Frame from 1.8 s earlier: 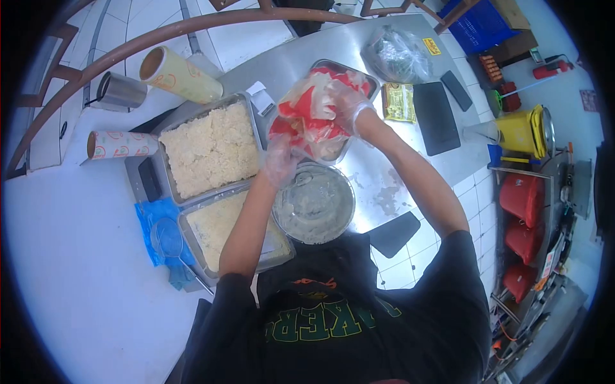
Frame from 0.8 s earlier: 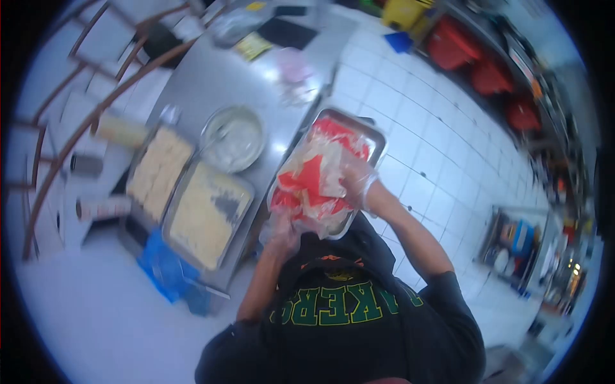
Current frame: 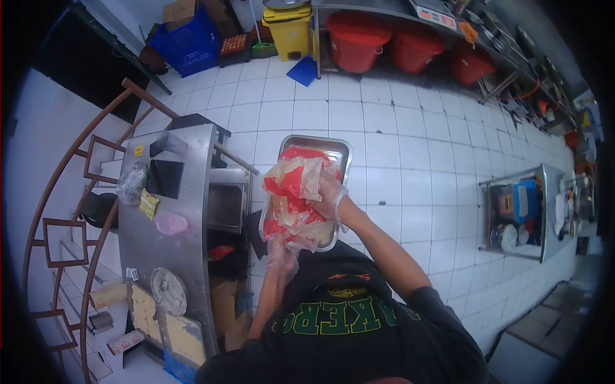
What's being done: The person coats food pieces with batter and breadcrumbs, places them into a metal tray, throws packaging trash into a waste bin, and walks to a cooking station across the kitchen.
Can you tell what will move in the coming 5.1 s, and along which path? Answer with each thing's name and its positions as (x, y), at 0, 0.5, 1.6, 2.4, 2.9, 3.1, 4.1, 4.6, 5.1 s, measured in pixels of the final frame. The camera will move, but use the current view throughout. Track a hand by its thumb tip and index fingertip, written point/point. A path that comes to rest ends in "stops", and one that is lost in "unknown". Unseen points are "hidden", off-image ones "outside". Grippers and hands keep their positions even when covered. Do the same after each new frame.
metal tray with red food packet: (306, 192) (292, 74) outside (342, 14) (331, 7) (338, 11) (333, 10) (324, 1) (325, 0)
crumpled red and clear plastic wrappers: (296, 179) (287, 51) outside (343, 13) (332, 6) (339, 11) (334, 8) outside outside
round steel pot lid: (286, 2) (286, 2) (286, 2) outside (199, 7) (181, 12) (185, 17) stops
yellow waste bin lid: (287, 13) (287, 13) (287, 13) (287, 13) (287, 13) (287, 13) (287, 13) outside outside
left hand: (287, 231)/(286, 221) (273, 94)/(277, 94) outside (255, 3)/(257, 4) (189, 18)/(190, 18) (180, 20)/(181, 19) (237, 10)/(239, 13) outside outside
right hand: (301, 199)/(293, 180) (291, 61)/(287, 51) outside (338, 10)/(344, 12) (326, 2)/(335, 3) (333, 6)/(344, 7) (328, 6)/(337, 7) outside outside

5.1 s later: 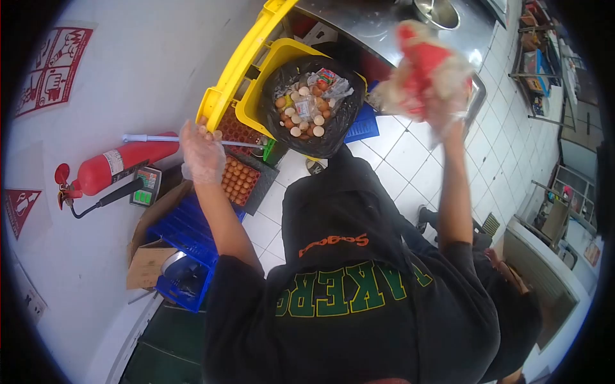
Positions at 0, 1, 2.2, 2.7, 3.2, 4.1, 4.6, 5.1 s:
crumpled red and clear plastic wrappers: (423, 73) (313, 100) (329, 81) (331, 78) (331, 78) (331, 78) (331, 78) hidden
yellow waste bin lid: (242, 60) (259, 69) (248, 65) (250, 63) (250, 61) (253, 62) (283, 80) (302, 96)
crumpled clear plastic scrap: hidden (453, 123) (453, 123) (455, 119) (465, 120) (320, 107) (330, 108) hidden
left hand: (187, 121)/(202, 117) (194, 116)/(210, 112) (199, 125)/(214, 119) (198, 124)/(213, 120) (197, 125)/(213, 119) (198, 124)/(211, 121) (250, 134)/(257, 133) (303, 151)/(304, 153)
right hand: (426, 88)/(427, 76) (312, 104)/(310, 101) (332, 102)/(327, 95) (450, 120)/(458, 119) (469, 116)/(471, 113) (322, 103)/(322, 97) (467, 101)/(464, 98) (457, 126)/(454, 123)

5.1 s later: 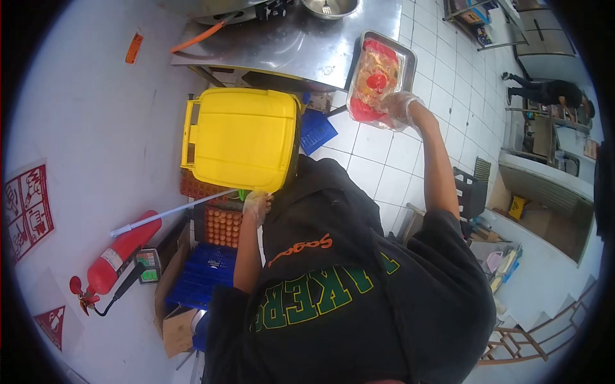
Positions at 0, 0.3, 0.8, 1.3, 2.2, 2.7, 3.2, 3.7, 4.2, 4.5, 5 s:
metal tray with red food packet: (381, 80) (382, 80) (382, 84) (381, 80) (492, 154) (514, 206) (505, 275) (478, 289) stops
left hand: (261, 190)/(263, 192) (261, 181)/(264, 182) (376, 132)/(376, 129) (378, 110)/(384, 108) (495, 156)/(490, 154) (524, 192)/(518, 193) (517, 269)/(514, 270) (492, 287)/(489, 288) (495, 280)/(492, 280) (498, 297)/(494, 295) (489, 295)/(483, 293)
right hand: (391, 110)/(387, 107) (384, 95)/(383, 89) (379, 99)/(380, 91) (381, 112)/(383, 108) (498, 157)/(496, 156) (525, 200)/(522, 201) (510, 268)/(509, 271) (484, 285)/(481, 286) (483, 294)/(481, 296) (484, 296)/(481, 296) (489, 295)/(488, 293)

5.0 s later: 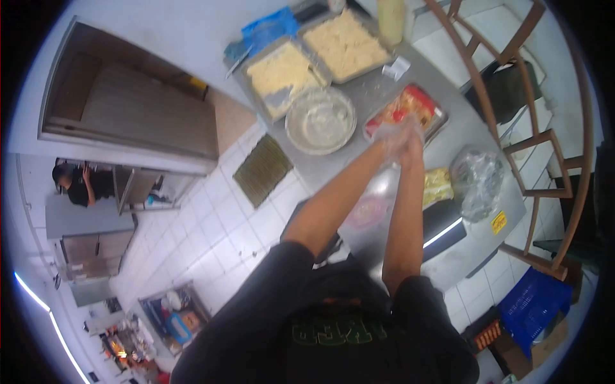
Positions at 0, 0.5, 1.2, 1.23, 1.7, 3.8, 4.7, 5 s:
left hand: (408, 114)/(412, 123) (429, 116)/(418, 116) (329, 188)/(333, 175) (308, 195)/(314, 182) (278, 336)/(280, 335) (190, 372)/(194, 370) outside/(237, 383) (222, 383)/(226, 381)
right hand: (410, 117)/(402, 114) (413, 146)/(407, 136) (330, 214)/(324, 209) (316, 226)/(310, 221) (198, 374)/(204, 372) (208, 329)/(206, 326) (190, 362)/(192, 360) (190, 366)/(191, 365)

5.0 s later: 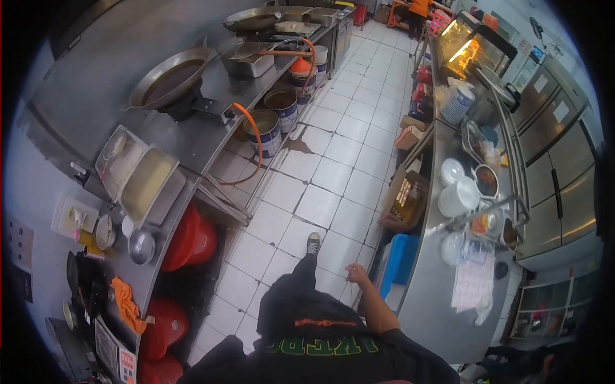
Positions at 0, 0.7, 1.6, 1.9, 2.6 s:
left hand: (257, 319)/(257, 321) (326, 115)/(324, 115) (327, 96)/(324, 99) (338, 41)/(336, 43) (317, 32)/(317, 36)
right hand: (345, 272)/(346, 270) (384, 216)/(384, 219) (388, 92)/(386, 96) (393, 85)/(391, 90) (362, 46)/(361, 49)

